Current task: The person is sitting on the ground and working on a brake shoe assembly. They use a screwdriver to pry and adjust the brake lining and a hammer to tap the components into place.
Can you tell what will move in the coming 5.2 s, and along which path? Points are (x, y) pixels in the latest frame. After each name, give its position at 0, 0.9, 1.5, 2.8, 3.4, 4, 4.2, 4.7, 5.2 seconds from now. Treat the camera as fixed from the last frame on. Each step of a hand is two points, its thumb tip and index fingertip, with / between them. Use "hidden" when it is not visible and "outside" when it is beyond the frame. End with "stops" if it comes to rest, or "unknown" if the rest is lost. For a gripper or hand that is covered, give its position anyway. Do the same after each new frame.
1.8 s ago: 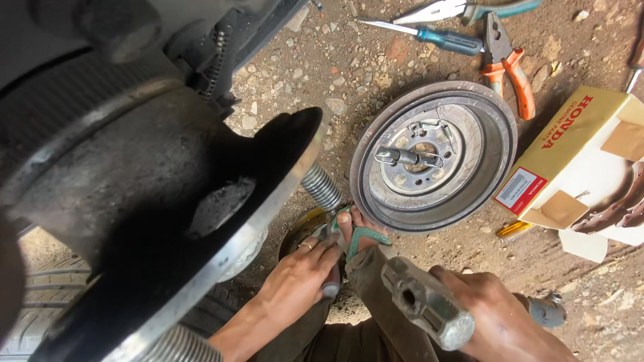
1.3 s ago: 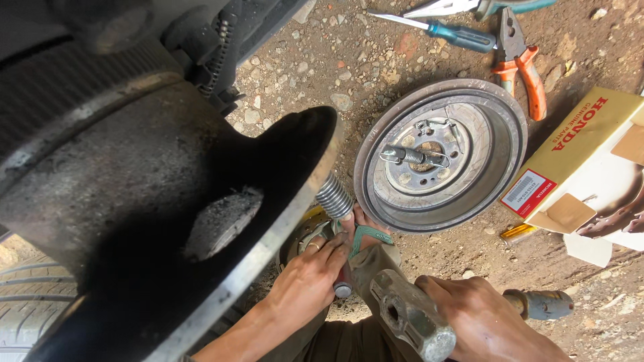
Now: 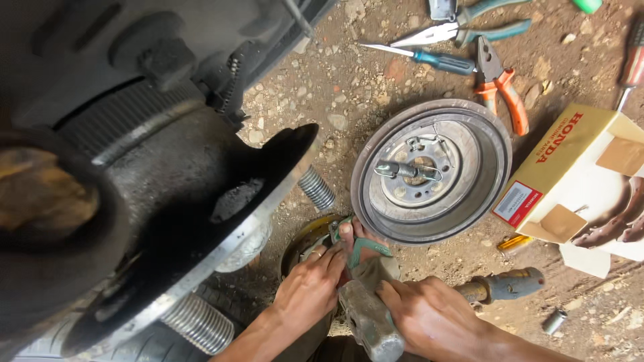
short sledge hammer: (374, 320) (379, 324) (382, 323) (399, 184) (441, 32) stops
red-handled flat screwdriver: (344, 274) (345, 277) (347, 279) (359, 284) (367, 274) (358, 274) hidden hidden hidden
brake shoe with silver lever: (304, 239) (304, 239) (304, 239) (304, 239) (304, 239) (310, 242) (303, 251) (311, 250) (318, 240)
left hand: (329, 285)/(346, 247) (329, 294)/(349, 253) (328, 283)/(351, 252) (358, 294)/(360, 251) (350, 291)/(356, 256) (314, 261)/(299, 244) (317, 242)/(300, 243) (329, 228)/(314, 237) (335, 236)/(318, 240)
right hand: (393, 319)/(390, 305) (393, 318)/(392, 310) (404, 311)/(393, 298) (388, 217)/(419, 181) (378, 190)/(392, 181) (360, 284)/(360, 253) (350, 252)/(346, 242) (353, 272)/(339, 243) (349, 281)/(346, 263)

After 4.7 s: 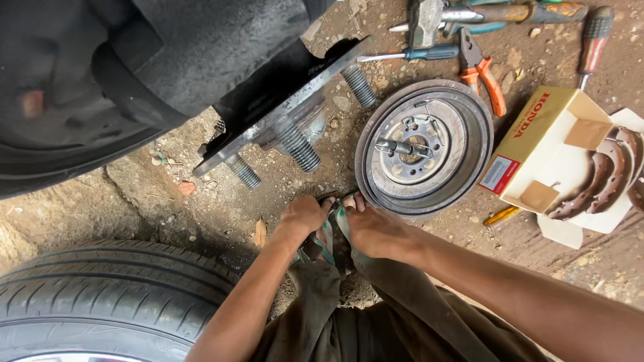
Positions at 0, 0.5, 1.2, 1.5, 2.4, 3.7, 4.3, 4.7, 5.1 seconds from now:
red-handled flat screwdriver: hidden hidden hidden hidden hidden (391, 162) (405, 198) (368, 197) (350, 195)
brake shoe with silver lever: (314, 229) (320, 219) (319, 230) (318, 234) (316, 235) (293, 232) (302, 236) (289, 217) (285, 220)
left hand: (332, 206)/(316, 217) (338, 214)/(321, 221) (335, 207)/(315, 214) (332, 206)/(313, 211) (330, 206)/(314, 208) (315, 214)/(292, 214) (339, 207)/(313, 216) (316, 185)/(300, 209) (315, 183)/(296, 199)
right hand: (360, 231)/(344, 211) (356, 242)/(350, 231) (352, 253)/(347, 224) (350, 254)/(346, 226) (346, 248)/(343, 234) (387, 178)/(390, 164) (416, 219)/(410, 200) (382, 226)/(371, 204) (365, 213)/(349, 201)

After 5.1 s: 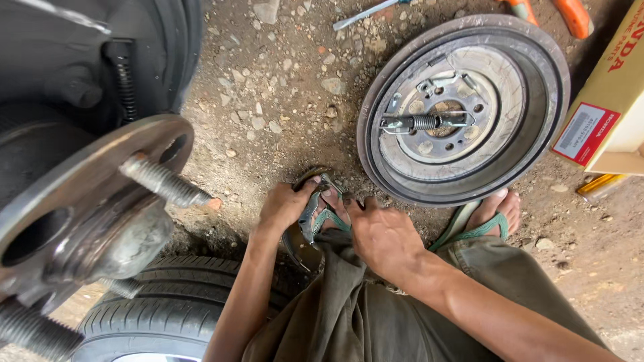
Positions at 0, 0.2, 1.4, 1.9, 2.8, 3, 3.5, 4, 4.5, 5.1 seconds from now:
red-handled flat screwdriver: (348, 203) (349, 202) (343, 212) (353, 208) (345, 207) (343, 204) (343, 207) (353, 221) (398, 224) (397, 247)
brake shoe with silver lever: (304, 223) (311, 220) (319, 225) (319, 220) (317, 215) (318, 216) (316, 219) (317, 213) (323, 229) (311, 241)
left hand: (317, 187)/(305, 205) (321, 187)/(305, 203) (325, 186)/(308, 193) (327, 188)/(316, 199) (325, 182)/(323, 196) (322, 180)/(321, 194) (330, 185)/(320, 194) (326, 173)/(320, 191) (336, 219)/(330, 210) (324, 257)/(324, 225)
right hand: (366, 224)/(351, 208) (366, 227)/(351, 212) (353, 229)/(347, 196) (359, 228)/(355, 216) (353, 226)/(341, 202) (349, 220)/(342, 195) (345, 211)/(343, 193) (348, 201)/(339, 193) (369, 238)/(375, 230) (348, 277)/(355, 259)

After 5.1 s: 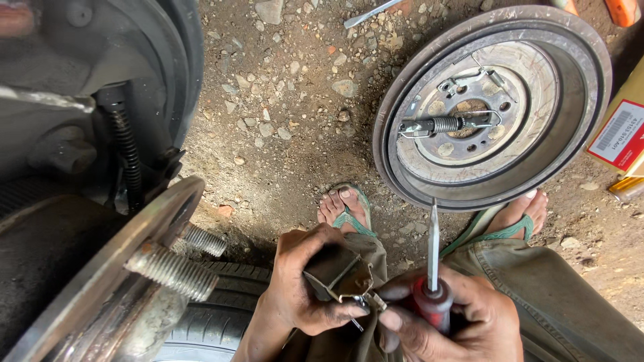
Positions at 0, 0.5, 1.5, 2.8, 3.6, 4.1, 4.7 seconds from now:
red-handled flat screwdriver: (433, 287) (433, 293) (508, 316) (509, 286) (489, 257) (499, 252) (504, 259)
brake shoe with silver lever: (338, 282) (335, 284) (363, 277) (385, 301) (397, 303) (342, 291) (330, 297)
left hand: (359, 314)/(350, 260) (347, 320)/(339, 266) (387, 304)/(338, 273) (300, 278)/(327, 282) outside/(379, 245) (346, 280)/(366, 226) (332, 263)/(347, 246)
right hand: (380, 321)/(387, 299) (377, 326)/(382, 304) (420, 305)/(437, 273) (437, 293)/(460, 260) (439, 271)/(448, 234) (431, 265)/(435, 229) (430, 271)/(441, 253)

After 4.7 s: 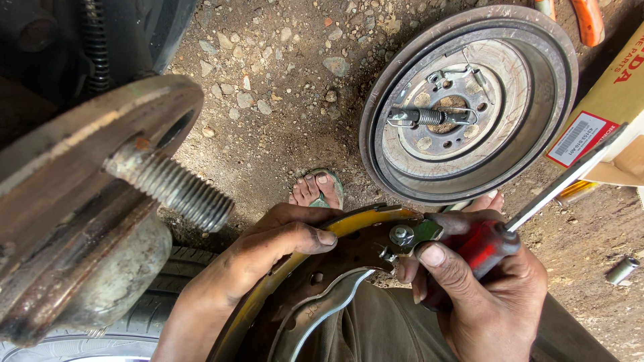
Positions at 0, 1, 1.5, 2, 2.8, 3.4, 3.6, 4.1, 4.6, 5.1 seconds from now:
red-handled flat screwdriver: (503, 236) (500, 236) (480, 226) (368, 184) (350, 208) (349, 200) (353, 197) (358, 195) (360, 196) (354, 201)
brake shoe with silver lever: (317, 277) (320, 284) (331, 283) (309, 240) (302, 223) stops
left hand: (319, 242)/(333, 226) (322, 258)/(329, 240) (338, 256)/(343, 276) (333, 202)/(316, 191) (315, 174)/(287, 160) (322, 181)/(308, 173) (314, 180)/(302, 176) (317, 180)/(298, 169) (316, 179)/(303, 171) (315, 178)/(304, 174)
right hand: (430, 248)/(436, 232) (433, 256)/(430, 236) (425, 245)/(429, 221) (351, 201)/(355, 189) (354, 221)/(356, 209) (351, 218)/(352, 211) (357, 209)/(357, 200) (364, 208)/(361, 198) (366, 208)/(362, 201) (357, 214)/(356, 207)

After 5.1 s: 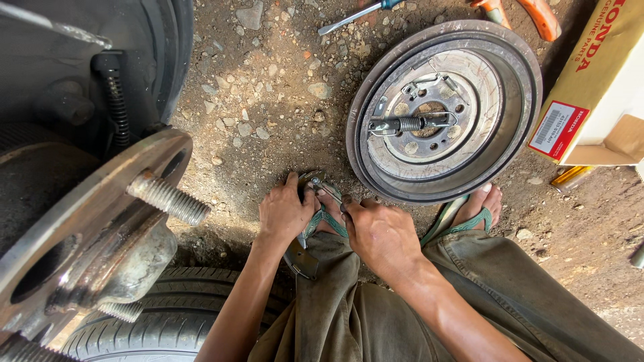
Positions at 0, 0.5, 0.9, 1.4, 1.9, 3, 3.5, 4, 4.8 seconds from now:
short sledge hammer: hidden hidden hidden outside outside (438, 85) (412, 277) (420, 267) (429, 265)
red-handled flat screwdriver: (344, 207) (338, 208) (334, 207) (333, 206) (334, 205) (358, 224) (357, 223) (359, 215) (355, 216)
brake shoe with silver lever: (302, 231) (302, 231) (302, 228) (310, 212) (294, 212) stops
left hand: (311, 190)/(302, 188) (312, 189)/(304, 188) (312, 190)/(304, 188) (309, 195)/(297, 181) (355, 230)/(357, 213) (370, 207)/(359, 216) (370, 204)/(361, 210) (369, 199)/(362, 205) (367, 197)/(357, 205)
right hand: (346, 218)/(347, 213) (349, 224)/(342, 219) (350, 231)/(333, 209) (337, 228)/(329, 207) (331, 224)/(336, 209) (448, 130)/(495, 98) (409, 271)/(409, 284) (423, 262)/(424, 279) (411, 258)/(409, 264)

